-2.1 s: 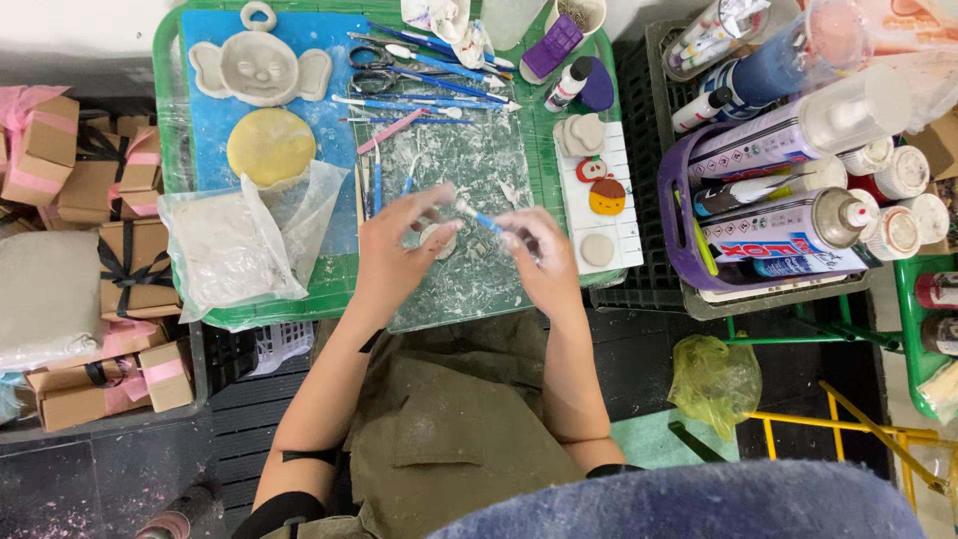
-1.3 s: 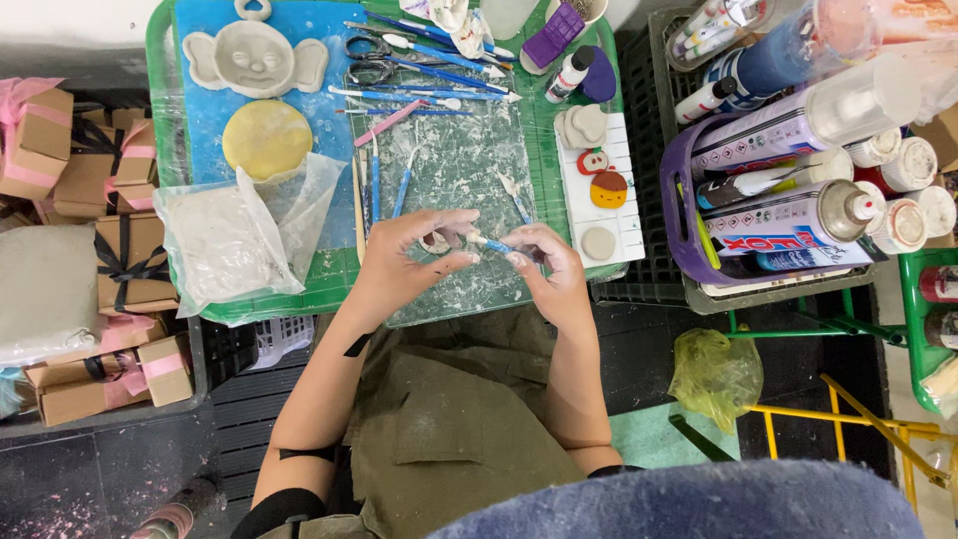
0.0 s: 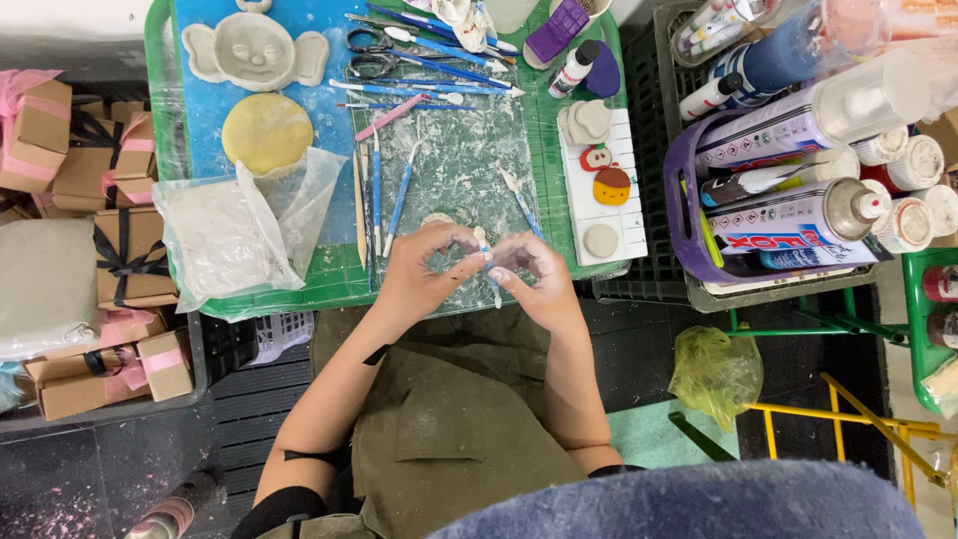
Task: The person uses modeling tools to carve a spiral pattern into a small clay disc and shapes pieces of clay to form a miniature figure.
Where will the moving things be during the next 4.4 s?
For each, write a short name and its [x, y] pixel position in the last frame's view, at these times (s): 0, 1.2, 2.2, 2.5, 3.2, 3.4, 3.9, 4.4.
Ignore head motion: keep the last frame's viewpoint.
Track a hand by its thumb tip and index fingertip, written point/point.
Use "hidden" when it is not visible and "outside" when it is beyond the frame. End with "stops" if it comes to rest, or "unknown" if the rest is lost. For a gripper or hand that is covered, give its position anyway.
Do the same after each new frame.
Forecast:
blue modeling tool with spade tip: [488, 265] [527, 214] [535, 221] stops
plain smooth clay disc: [600, 240] [600, 240] [600, 240] [600, 240] [605, 241] [607, 236] [590, 216] [590, 213]
left hand: [484, 261]/[477, 246] [394, 219]/[390, 200] [388, 215]/[383, 214] [391, 220]/[387, 202] stops
right hand: [493, 273]/[496, 253] [506, 224]/[517, 213] [575, 266]/[582, 260] [624, 275]/[634, 269] [587, 251]/[625, 225] [589, 248]/[631, 221] [569, 223]/[621, 198] [569, 220]/[614, 204]

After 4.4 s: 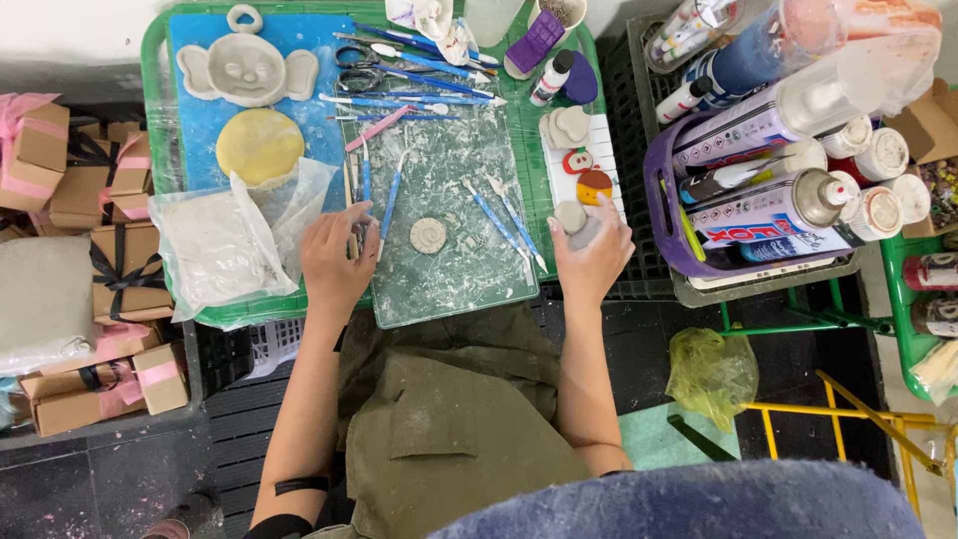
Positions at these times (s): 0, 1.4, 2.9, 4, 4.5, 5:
blue modeling tool with spade tip: [518, 225] [520, 230] [466, 278] [466, 274] [462, 273] [446, 280]
left hand: [374, 225]/[366, 205] [375, 228]/[369, 208] [379, 231]/[377, 217] stops
right hand: [550, 224]/[593, 206] [518, 241]/[527, 220] [465, 280]/[462, 272] [464, 275]/[462, 266] [458, 272]/[460, 265] [445, 284]/[443, 274]

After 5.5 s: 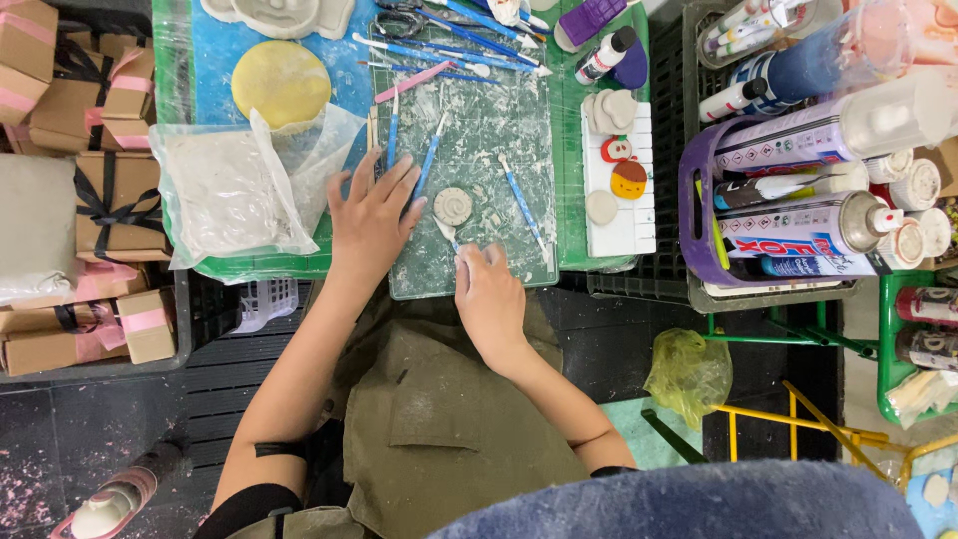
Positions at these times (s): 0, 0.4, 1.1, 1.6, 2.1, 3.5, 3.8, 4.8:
blue modeling tool with spade tip: [463, 260] [465, 255] [467, 252] [498, 242] [497, 231] [496, 209] [493, 206] [488, 205]
left hand: [420, 199]/[414, 168] [415, 197]/[412, 170] [415, 194]/[412, 171] [417, 195]/[413, 171] [416, 196]/[412, 173] [435, 215]/[413, 158] [441, 225]/[418, 159] [440, 224]/[429, 181]
right hand: [460, 260]/[463, 257] [462, 257]/[463, 249] [462, 250]/[464, 244] [493, 242]/[494, 236] [494, 231]/[498, 226] [484, 209]/[489, 205] [479, 205]/[483, 201] [475, 207]/[479, 198]

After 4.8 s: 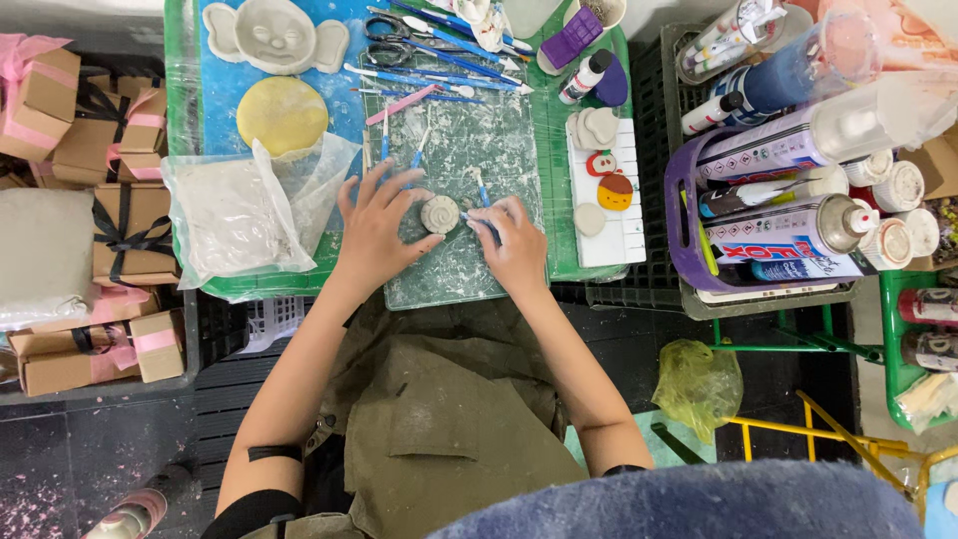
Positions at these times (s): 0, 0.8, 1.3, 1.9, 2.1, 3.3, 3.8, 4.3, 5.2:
spiral-carved clay disc: [439, 214] [418, 204] [451, 230] [454, 239] [446, 235] [627, 244] [633, 242] [624, 244] [622, 245]
left hand: [437, 240]/[424, 200] [418, 233]/[402, 189] [445, 256]/[437, 212] [447, 266]/[439, 222] [440, 261]/[430, 218] [612, 266]/[629, 233] [608, 261]/[626, 226] [600, 258]/[614, 231] [597, 258]/[613, 229]
right hand: [470, 223]/[473, 214] [478, 221]/[481, 213] [482, 236]/[464, 216] [485, 241]/[478, 240] [478, 244]/[483, 243] [651, 275]/[667, 255] [630, 265]/[656, 239] [616, 265]/[645, 238] [609, 263]/[634, 226]

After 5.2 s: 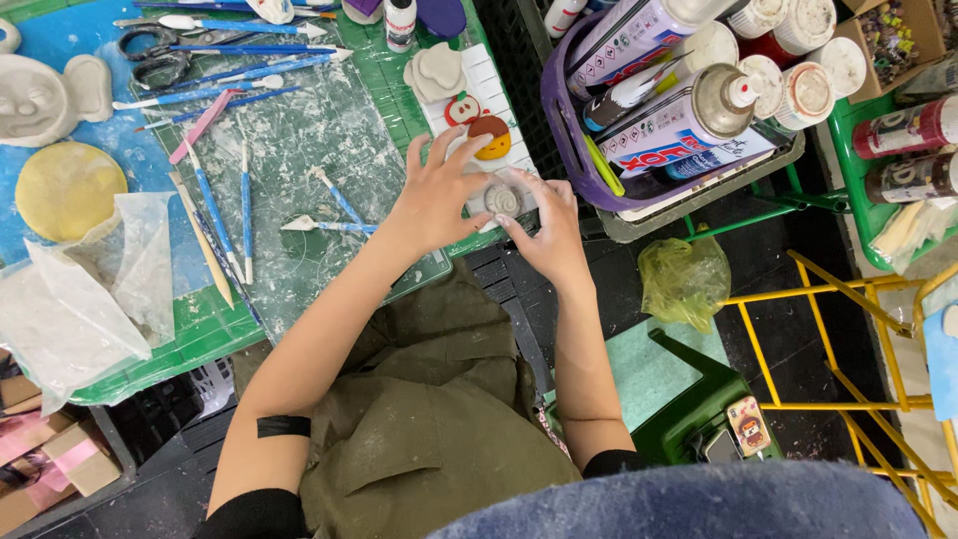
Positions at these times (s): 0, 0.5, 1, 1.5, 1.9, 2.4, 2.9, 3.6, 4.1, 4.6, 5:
left hand: [486, 222]/[490, 186] [445, 219]/[450, 187] [451, 234]/[466, 205] [474, 236]/[487, 200] [468, 239]/[482, 209] [468, 239]/[475, 221] [487, 247]/[490, 218] [479, 243]/[475, 222] [478, 238]/[483, 208] [482, 236]/[485, 204] [418, 244]/[411, 216]
right hand: [501, 223]/[509, 174] [494, 219]/[505, 166] [513, 224]/[538, 180] [501, 220]/[525, 174] [517, 219]/[534, 180] [526, 215]/[532, 189] [532, 214]/[538, 192] [533, 238]/[520, 225] [536, 221]/[557, 203] [537, 196]/[534, 166] [539, 202]/[550, 175]

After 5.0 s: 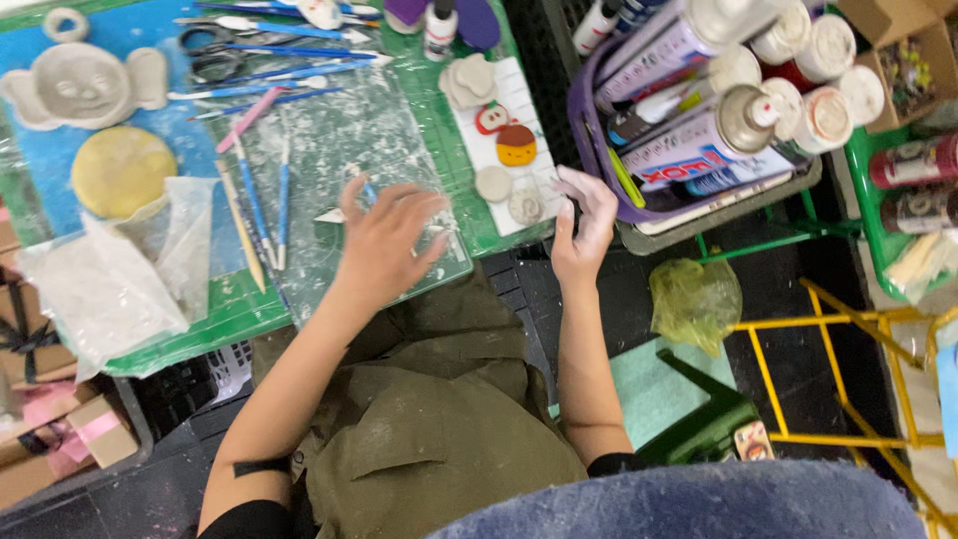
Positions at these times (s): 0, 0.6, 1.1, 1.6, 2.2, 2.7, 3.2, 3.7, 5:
blue modeling tool with spade tip: [334, 217] [366, 226] [405, 198] [426, 230] [423, 243] [425, 241] [438, 235] [429, 246] [448, 237]
blue modeling tool with small white tip: [368, 190] [368, 190] [398, 192] [365, 216] [361, 244] [354, 245] [347, 247] stops
left hand: [444, 234]/[440, 206] [307, 282]/[300, 277] [367, 244]/[361, 225] [368, 232]/[360, 213] [365, 253]/[363, 237] [359, 254]/[352, 237] [348, 253]/[341, 241] [342, 251]/[334, 238] [342, 258]/[332, 248]
right hand: [560, 204]/[572, 179] [383, 237]/[384, 208] [421, 215]/[421, 192] [425, 228]/[423, 209] [432, 238]/[423, 224] [434, 236]/[429, 224] [448, 231]/[439, 214] [438, 240]/[433, 227] [456, 234]/[452, 216]

